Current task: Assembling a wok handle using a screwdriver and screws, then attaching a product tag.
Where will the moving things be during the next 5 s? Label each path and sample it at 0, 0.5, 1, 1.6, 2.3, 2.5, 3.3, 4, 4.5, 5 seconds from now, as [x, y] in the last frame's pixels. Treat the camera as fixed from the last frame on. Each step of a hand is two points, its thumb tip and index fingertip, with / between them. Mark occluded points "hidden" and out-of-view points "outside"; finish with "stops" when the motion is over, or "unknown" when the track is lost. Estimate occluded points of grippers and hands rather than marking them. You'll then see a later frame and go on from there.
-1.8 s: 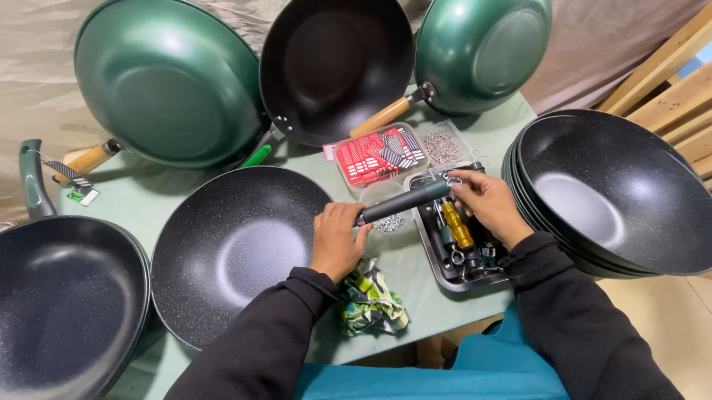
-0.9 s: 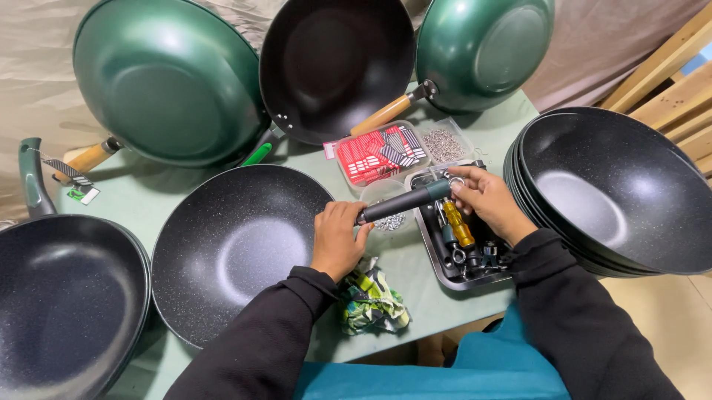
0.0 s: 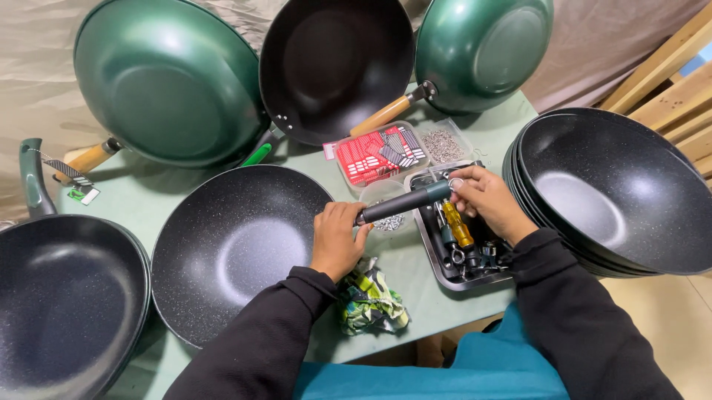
right hand: [455, 183]/[452, 174] [456, 179]/[448, 181] [457, 186]/[453, 178] [455, 194]/[454, 176] [456, 178]/[452, 179] [455, 185]/[451, 185] [459, 193]/[455, 181] [455, 181]/[457, 201] [457, 183]/[459, 201] [454, 182]/[450, 185]

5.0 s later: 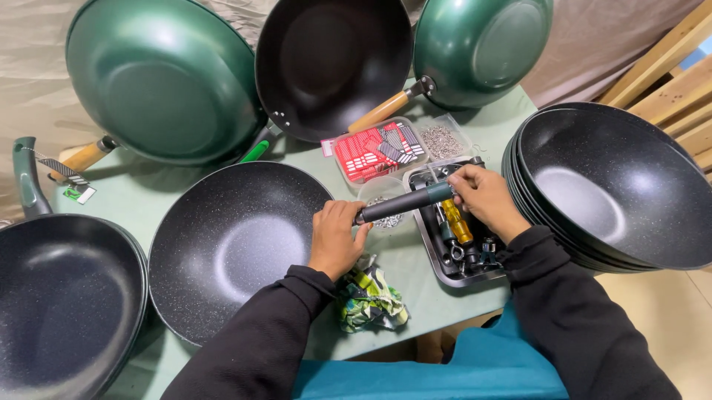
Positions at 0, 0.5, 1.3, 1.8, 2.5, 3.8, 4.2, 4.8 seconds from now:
green patterned cloth: [370, 300] [370, 300] [370, 300] [388, 305] [386, 287] [363, 304] stops
left hand: [370, 226]/[363, 206] [368, 228]/[363, 207] [370, 225]/[364, 202] [386, 292]/[375, 286] [381, 280]/[377, 270] [397, 159]/[384, 151] [392, 159]/[386, 152] [388, 122]/[387, 119]
right hand: [453, 178]/[449, 181] [453, 177]/[449, 184] [459, 183]/[459, 177] [449, 186]/[445, 175] [484, 162]/[475, 154] [412, 151]/[411, 146] [399, 161]/[399, 146] [430, 146]/[429, 148]

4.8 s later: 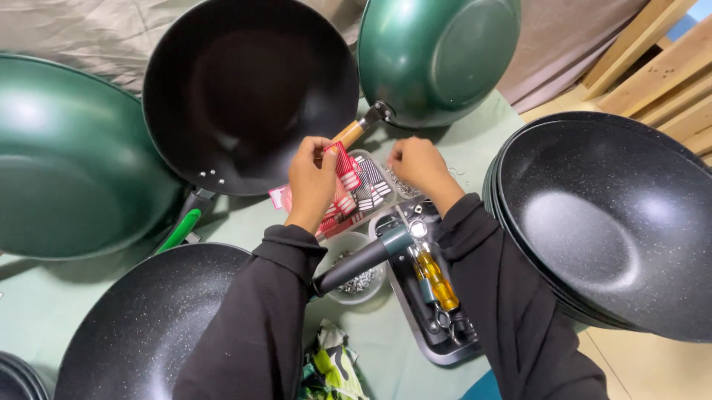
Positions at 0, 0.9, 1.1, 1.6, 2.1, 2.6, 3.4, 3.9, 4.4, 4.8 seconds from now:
red striped product tag: [346, 168] [354, 183] hidden hidden hidden [287, 241] outside outside outside outside
small metal ball chain: hidden hidden [393, 157] [392, 149] [372, 159] [305, 184] [184, 335] [175, 386] [192, 389] [202, 383]
left hand: [334, 151]/[333, 147] [361, 180]/[367, 176] [355, 177]/[367, 171] [371, 171]/[375, 165] [367, 161]/[372, 158] [295, 190]/[299, 181] [154, 333]/[171, 320] outside/[175, 388] [189, 399]/[207, 392] [201, 392]/[219, 391]
right hand: [393, 165]/[392, 167] [394, 157]/[394, 160] [394, 150]/[393, 152] [396, 139]/[388, 136] [373, 150]/[357, 143] [319, 194]/[300, 174] [204, 345]/[207, 335] [187, 391]/[177, 385] [196, 388]/[185, 385] [203, 381]/[190, 384]

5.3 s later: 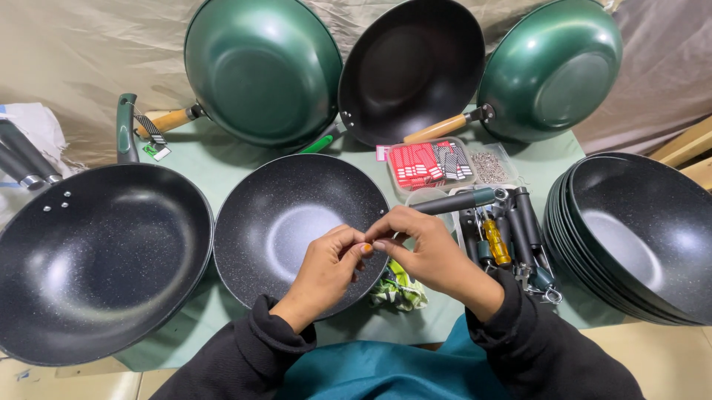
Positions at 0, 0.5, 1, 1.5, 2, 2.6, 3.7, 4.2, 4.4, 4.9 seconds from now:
red striped product tag: [340, 259] [345, 259] [345, 266] [349, 269] [364, 247] [370, 245] [365, 237] [367, 236] [363, 238] [364, 243]
small metal ball chain: [368, 241] [384, 225] [385, 227] [372, 234] [378, 225] [374, 231] hidden hidden hidden [388, 217]
left hand: [365, 244]/[373, 252] [368, 241]/[375, 241] [372, 243]/[373, 243] [367, 237]/[374, 239] [351, 226]/[353, 208] [358, 222]/[361, 224] [355, 220]/[355, 222] [358, 221]/[355, 216] [357, 222]/[355, 216] [359, 230]/[358, 219]
right hand: [375, 241]/[366, 240] [394, 214]/[391, 211] [404, 201]/[405, 197] [378, 236]/[376, 229] [385, 223]/[384, 222] [379, 236]/[378, 232] [374, 228]/[373, 226] [375, 227]/[374, 226] [374, 231]/[373, 230] [394, 211]/[390, 207]

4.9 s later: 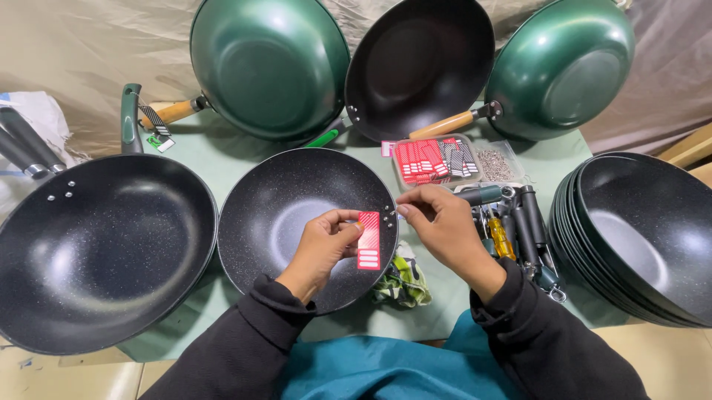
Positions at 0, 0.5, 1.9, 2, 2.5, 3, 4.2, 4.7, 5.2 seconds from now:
red striped product tag: [368, 240] [375, 250] [379, 256] stops
small metal ball chain: [393, 213] [407, 212] [397, 220] [397, 219] [394, 220] [391, 220] [393, 220] [388, 219] [384, 229]
left hand: [363, 226]/[363, 216] [370, 235]/[370, 225] [377, 241]/[378, 229] stops
right hand: [399, 208]/[396, 203] [411, 194]/[410, 190] [400, 202]/[399, 200] [399, 202]/[398, 200] [396, 203]/[395, 201] [396, 201]/[395, 199] [395, 202]/[394, 200] [390, 209]/[389, 205] [391, 226]/[388, 223]

